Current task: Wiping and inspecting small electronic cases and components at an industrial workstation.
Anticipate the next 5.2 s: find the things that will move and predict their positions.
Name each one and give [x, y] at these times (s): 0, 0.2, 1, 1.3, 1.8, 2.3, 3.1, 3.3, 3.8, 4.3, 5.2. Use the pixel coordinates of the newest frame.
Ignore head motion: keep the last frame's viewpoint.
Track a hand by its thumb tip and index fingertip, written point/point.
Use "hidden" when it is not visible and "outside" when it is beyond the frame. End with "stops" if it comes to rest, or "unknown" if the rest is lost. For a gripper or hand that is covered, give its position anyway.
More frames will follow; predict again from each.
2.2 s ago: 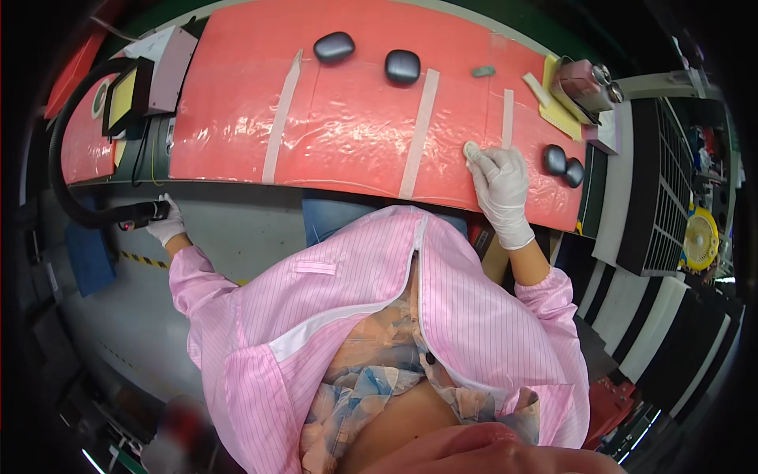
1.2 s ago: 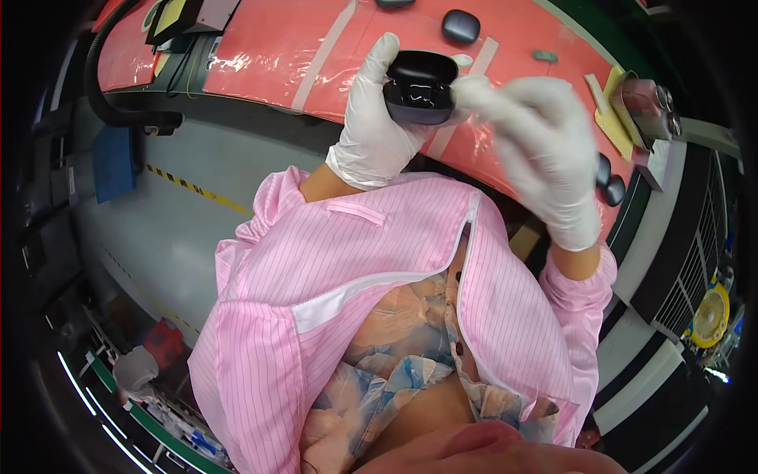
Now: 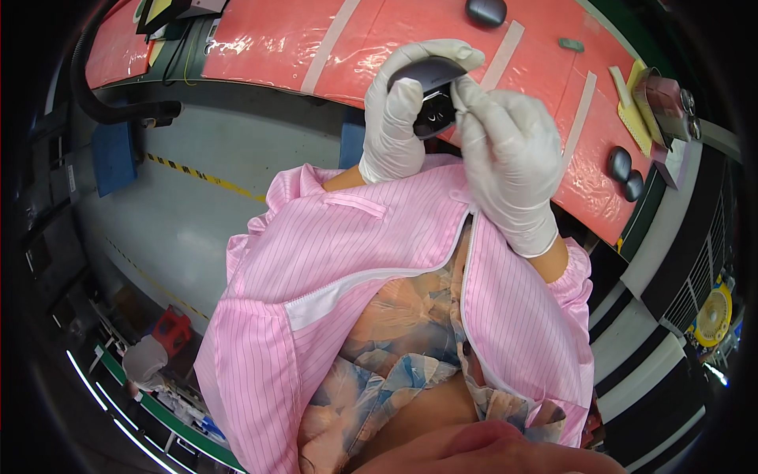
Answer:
dark gray earbud charging case: [429, 92] [437, 81] [437, 86] [445, 92] [443, 86] [459, 81] [466, 91] [464, 100] [459, 92] [463, 99] [473, 104]
small white wiping cloth: [461, 92] [432, 116] [435, 113] [502, 126] [460, 120] [452, 102] [463, 105] [482, 105] [476, 102] [502, 129] [500, 158]
left hand: [397, 81]/[455, 48] [410, 77]/[462, 55] [405, 65]/[460, 52] [403, 63]/[483, 59] [398, 54]/[471, 51] [448, 77]/[481, 58] [431, 69]/[491, 67] [448, 84]/[485, 69] [425, 61]/[477, 53] [426, 65]/[489, 60] [417, 73]/[503, 68]
right hand: [472, 117]/[466, 86] [440, 136]/[422, 113] [447, 132]/[439, 109] [505, 131]/[501, 104] [474, 137]/[458, 116] [458, 125]/[453, 110] [482, 133]/[481, 105] [486, 123]/[480, 99] [477, 124]/[475, 99] [511, 127]/[502, 108] [505, 160]/[501, 137]

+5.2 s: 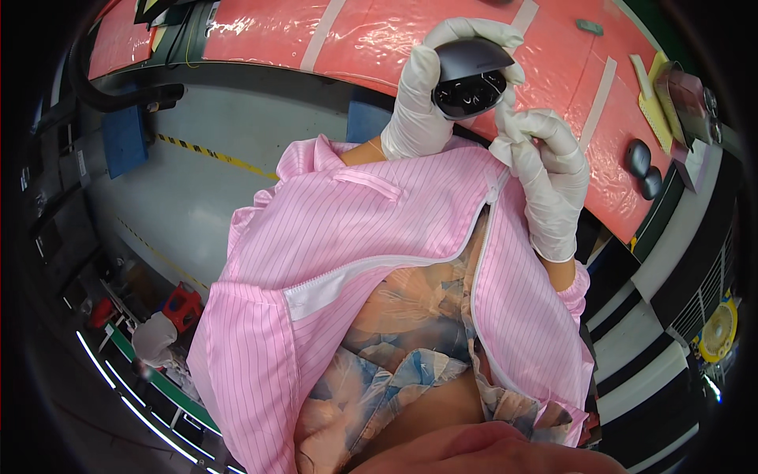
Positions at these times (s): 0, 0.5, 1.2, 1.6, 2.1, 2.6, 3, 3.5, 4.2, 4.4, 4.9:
dark gray earbud charging case: [470, 78] [464, 63] [433, 101] [470, 105] [468, 71] [480, 75] [471, 74] [463, 77] [488, 84] [498, 84] [576, 107]
small white wiping cloth: [503, 140] [485, 86] [548, 126] [486, 77] [542, 92] [537, 87] [523, 79] [534, 74] [560, 75] [540, 75] [540, 82]
left hand: [400, 45]/[506, 40] [411, 18]/[481, 24] [340, 25]/[524, 86] [453, 27]/[520, 89] [425, 22]/[497, 64] [469, 48]/[503, 54] [453, 43]/[497, 58] [446, 52]/[497, 63] [481, 46]/[523, 65] [505, 112]/[502, 30] [514, 127]/[530, 54]
right hand: [509, 142]/[505, 116] [491, 112]/[482, 94] [554, 122]/[557, 103] [529, 95]/[525, 70] [545, 103]/[544, 87] [538, 97]/[547, 69] [520, 95]/[523, 63] [538, 85]/[546, 49] [500, 108]/[529, 43] [542, 104]/[580, 64] [566, 115]/[585, 90]

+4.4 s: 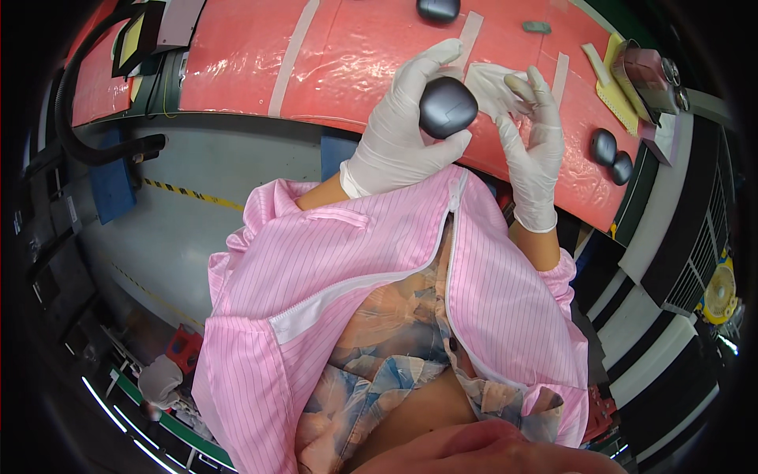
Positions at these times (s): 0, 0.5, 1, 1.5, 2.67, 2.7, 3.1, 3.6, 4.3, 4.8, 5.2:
dark gray earbud charging case: [448, 107] [532, 111] [584, 133] stops
dark gray earbud charging case: [438, 7] [438, 7] [438, 3] [481, 56] [448, 133] [439, 135] [253, 143] [204, 124] [311, 80] [448, 47] [439, 61]
small white wiping cloth: [493, 88] [493, 94] [493, 94] [493, 94] [493, 94] [493, 94] [493, 94] [488, 83] [667, 70] [471, 60] [494, 63]
left hand: [460, 131]/[448, 52] [473, 143]/[480, 69] [449, 16]/outside [483, 75]/[483, 32] [424, 161]/[416, 104] [418, 163]/[407, 103] [228, 130]/[261, 124] [184, 120]/[202, 114] [249, 42]/[353, 30] outside/[480, 16] [392, 6]/[474, 31]
right hand: [497, 116]/[530, 69] [525, 121]/[539, 93] [582, 124]/[597, 108] [504, 72]/[507, 40] [485, 107]/[448, 95] [488, 100]/[438, 98] [385, 140]/[378, 125] [497, 91]/[510, 68] [673, 80]/[668, 66] [506, 87]/[476, 56] [502, 85]/[495, 53]

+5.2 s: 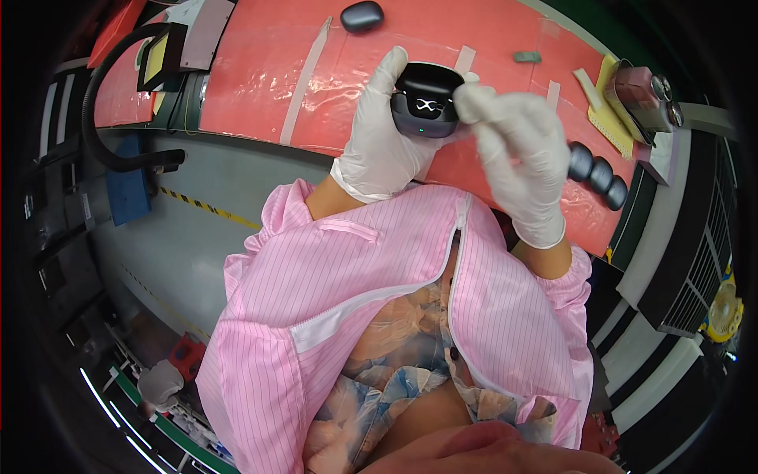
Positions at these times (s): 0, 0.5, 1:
dark gray earbud charging case: [426, 101] [412, 121] [402, 131]
small white wiping cloth: [471, 102] [449, 121] [452, 117]
left hand: [384, 50]/[458, 70] [388, 73]/[449, 103] [365, 77]/[442, 108]
right hand: [481, 121]/[470, 93] [472, 138]/[453, 119] [469, 132]/[461, 121]

